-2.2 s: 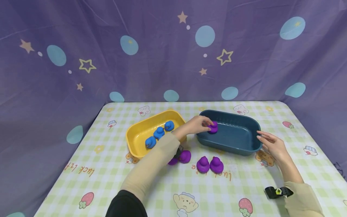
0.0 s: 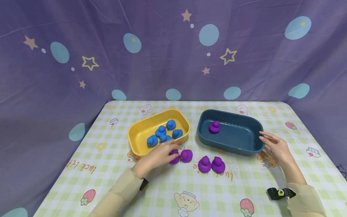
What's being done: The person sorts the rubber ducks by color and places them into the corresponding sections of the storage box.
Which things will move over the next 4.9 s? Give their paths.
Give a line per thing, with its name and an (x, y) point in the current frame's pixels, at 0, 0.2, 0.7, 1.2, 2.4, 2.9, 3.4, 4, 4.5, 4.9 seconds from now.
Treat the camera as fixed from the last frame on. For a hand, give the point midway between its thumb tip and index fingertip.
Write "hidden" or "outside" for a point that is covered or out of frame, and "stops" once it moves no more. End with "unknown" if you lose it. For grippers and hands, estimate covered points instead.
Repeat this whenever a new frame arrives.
purple rubber duck: (174, 157) (174, 157) (174, 157) (174, 158) (175, 160) (177, 156) (185, 148) (195, 143) (204, 138) (209, 135)
left hand: (176, 152) (175, 152) (174, 153) (174, 155) (174, 157) (177, 152) (184, 147) (195, 141) (204, 136) (208, 133)

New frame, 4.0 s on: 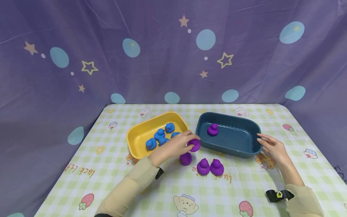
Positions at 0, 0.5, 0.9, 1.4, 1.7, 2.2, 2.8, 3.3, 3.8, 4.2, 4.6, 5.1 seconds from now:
purple rubber duck: (194, 145) (202, 140) (207, 137) (211, 136) (212, 135) (212, 135) (212, 137) stops
left hand: (194, 143) (202, 138) (207, 135) (210, 134) (211, 133) (211, 133) (210, 136) (209, 137) (208, 138) (208, 136) (207, 135) (203, 139)

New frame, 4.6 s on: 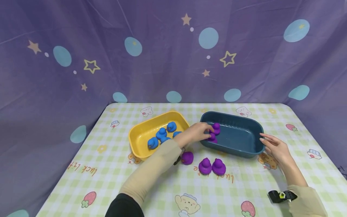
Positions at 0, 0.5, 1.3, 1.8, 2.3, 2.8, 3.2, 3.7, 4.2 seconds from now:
purple rubber duck: (187, 158) (187, 158) (187, 158) (187, 158) (187, 157) (187, 157) (187, 158) (189, 156) (191, 151)
left hand: (209, 134) (205, 138) (195, 149) (189, 154) (185, 156) (184, 158) (184, 159) (186, 156) (189, 151)

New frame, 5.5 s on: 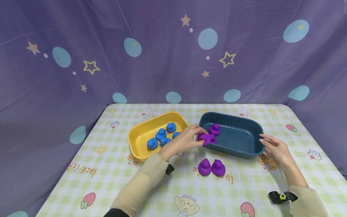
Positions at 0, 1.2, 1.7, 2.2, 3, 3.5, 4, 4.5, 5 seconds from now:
purple rubber duck: (204, 139) (215, 134) (220, 131) (224, 131) (229, 132) (228, 134) stops
left hand: (201, 139) (213, 134) (219, 131) (222, 130) (226, 131) (225, 132) (225, 133) (224, 132) (223, 132)

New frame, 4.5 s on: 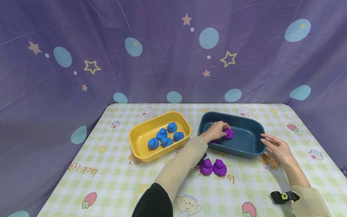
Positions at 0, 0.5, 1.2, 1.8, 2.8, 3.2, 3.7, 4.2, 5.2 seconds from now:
left hand: (225, 132) (224, 131) (221, 136) (216, 147) (207, 159) (206, 162) (206, 162) stops

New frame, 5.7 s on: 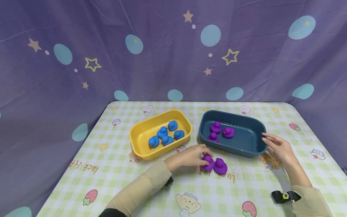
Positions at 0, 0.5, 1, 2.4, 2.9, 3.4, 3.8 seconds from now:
purple rubber duck: (208, 163) (211, 158) (215, 154) (231, 139) stops
left hand: (207, 161) (210, 156) (214, 152) (229, 137) (230, 137) (229, 137) (229, 140)

